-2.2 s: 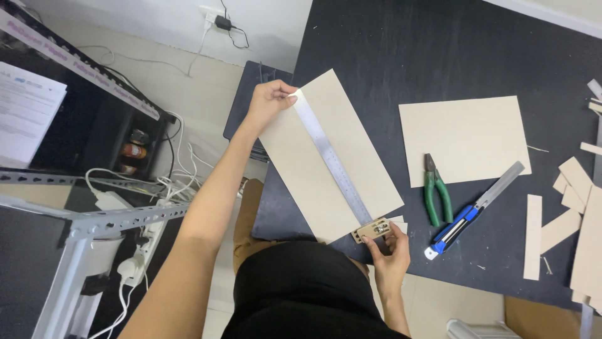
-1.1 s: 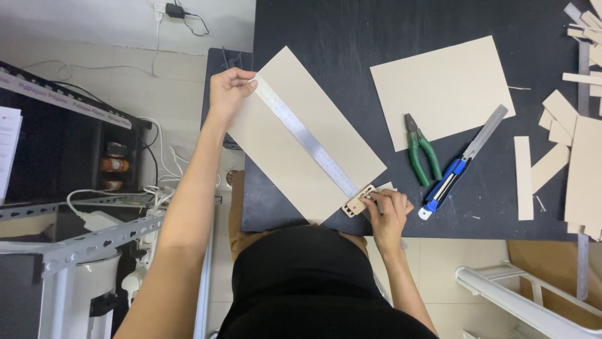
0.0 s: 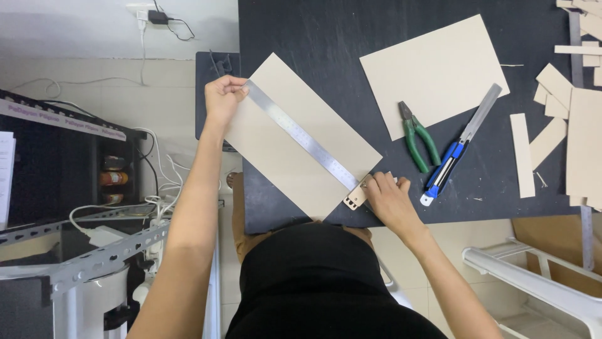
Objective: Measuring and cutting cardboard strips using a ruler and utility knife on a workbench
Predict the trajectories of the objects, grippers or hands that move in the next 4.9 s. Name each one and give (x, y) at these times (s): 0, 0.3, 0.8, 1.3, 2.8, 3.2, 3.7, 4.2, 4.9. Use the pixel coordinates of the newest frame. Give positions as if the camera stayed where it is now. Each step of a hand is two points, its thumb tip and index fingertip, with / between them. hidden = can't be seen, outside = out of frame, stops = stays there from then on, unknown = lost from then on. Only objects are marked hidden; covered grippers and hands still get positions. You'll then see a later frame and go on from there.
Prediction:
beige cardboard sheet: (297, 137) (299, 138) (287, 147) (276, 169) (269, 198) (268, 196) stops
long steel ruler with brass stop: (325, 160) (328, 160) (317, 165) (300, 193) (288, 231) stops
left hand: (247, 89)/(248, 81) (248, 89)/(249, 81) (222, 110)/(222, 102) (227, 118)/(228, 110) (236, 128)/(239, 123) stops
right hand: (365, 191)/(372, 189) (362, 187)/(374, 189) (355, 181)/(366, 184) (337, 225)/(345, 231) (309, 260)/(313, 269) (308, 262)/(312, 269) (312, 261)/(319, 267) (315, 252)/(315, 264) (300, 285)/(320, 274)

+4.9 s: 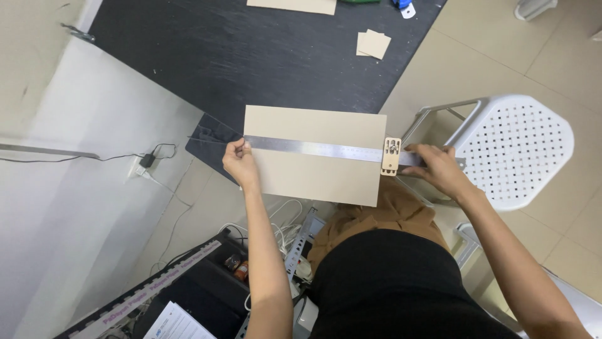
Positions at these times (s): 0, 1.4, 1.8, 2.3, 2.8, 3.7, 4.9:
right hand: (403, 172)/(406, 150) (396, 175)/(397, 131) (384, 142)/(401, 145) (386, 144)/(397, 147) (387, 149)/(397, 145) (395, 151)/(390, 146) (399, 166)/(399, 149)

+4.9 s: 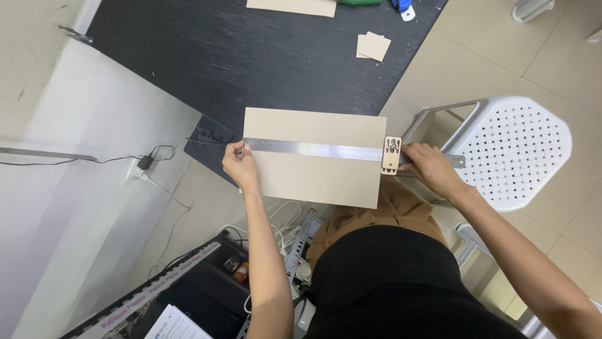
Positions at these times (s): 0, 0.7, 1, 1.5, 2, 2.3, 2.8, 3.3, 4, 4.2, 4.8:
right hand: (399, 167)/(398, 150) (400, 169)/(401, 153) (401, 169)/(401, 154) (400, 169)/(403, 151) (394, 158)/(392, 131) (399, 149)/(390, 146) (400, 145)/(398, 144) (392, 153)/(398, 142) (393, 144)/(399, 144) (389, 143)/(399, 145) (400, 160)/(410, 157)

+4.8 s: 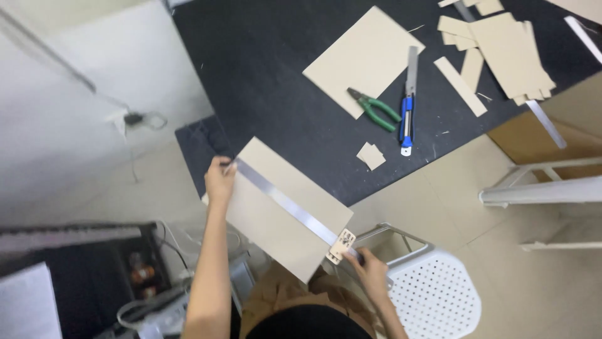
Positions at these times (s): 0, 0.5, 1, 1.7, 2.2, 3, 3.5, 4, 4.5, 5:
beige cardboard sheet: (279, 209) (274, 130) (289, 113) stops
long steel ruler with brass stop: (312, 223) (356, 127) (284, 137) (266, 124) (294, 110) (307, 104) (315, 113) (325, 124) (345, 122) (339, 136)
green-handled pliers: (374, 108) (374, 108) (369, 103) (409, 52) (385, 97) (395, 63) (395, 63) (447, 88) (452, 75) (460, 50)
left hand: (232, 167)/(227, 160) (215, 129)/(213, 125) (307, 141)/(311, 139) (307, 120)/(303, 114) (336, 119)/(333, 109) (353, 114)/(350, 106) (349, 119)/(351, 139) (357, 120)/(356, 143) (381, 119)/(377, 128) (388, 121)/(386, 123)
right hand: (341, 254)/(350, 256) (393, 193)/(407, 180) (372, 102)/(378, 98) (406, 71)/(396, 49) (408, 96)/(410, 82) (401, 61)/(413, 59) (395, 66)/(410, 64) (438, 101)/(453, 97) (477, 59)/(457, 51) (483, 58)/(455, 48)

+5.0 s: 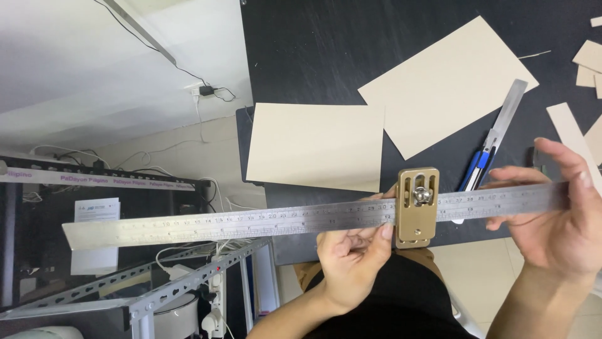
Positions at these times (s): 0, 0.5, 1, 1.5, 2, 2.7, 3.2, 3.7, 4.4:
left hand: (388, 230)/(392, 226) (388, 233)/(384, 233) (388, 234)/(386, 232) (388, 235)/(383, 231) (382, 234)/(380, 246) (387, 238)/(386, 230) (387, 237)/(382, 215) (389, 240)/(380, 218) (391, 244)/(381, 219)
right hand: (583, 177)/(542, 146) (579, 179)/(544, 152) (576, 180)/(541, 154) (575, 182)/(539, 153) (584, 185)/(566, 164) (590, 188)/(574, 163) (589, 190)/(573, 165) (592, 192)/(577, 167) (591, 190)/(576, 170)

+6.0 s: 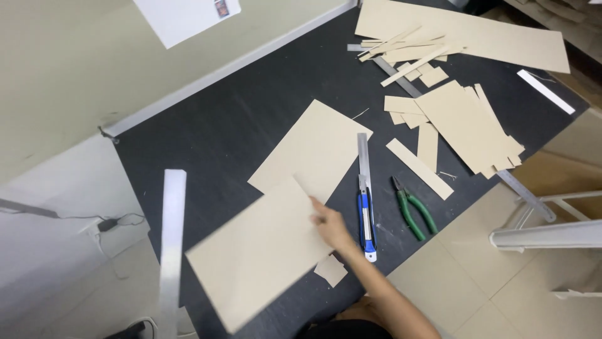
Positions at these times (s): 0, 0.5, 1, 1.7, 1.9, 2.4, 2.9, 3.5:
beige cardboard sheet: (261, 252) (294, 147) (267, 133) (234, 195) (242, 205) (242, 206) (253, 203) (244, 207)
beige cardboard sheet: (310, 151) (310, 151) (281, 153) (232, 191) (241, 201) (241, 203) (251, 201) (243, 204)
long steel ruler with brass stop: hidden hidden (259, 291) (267, 279) stops
right hand: (314, 216)/(311, 200) (327, 124)/(342, 107) (322, 100)/(326, 98) (289, 171)/(289, 152) (292, 181)/(293, 162) (297, 186)/(292, 175) (296, 189)/(293, 176) (290, 191)/(294, 167)

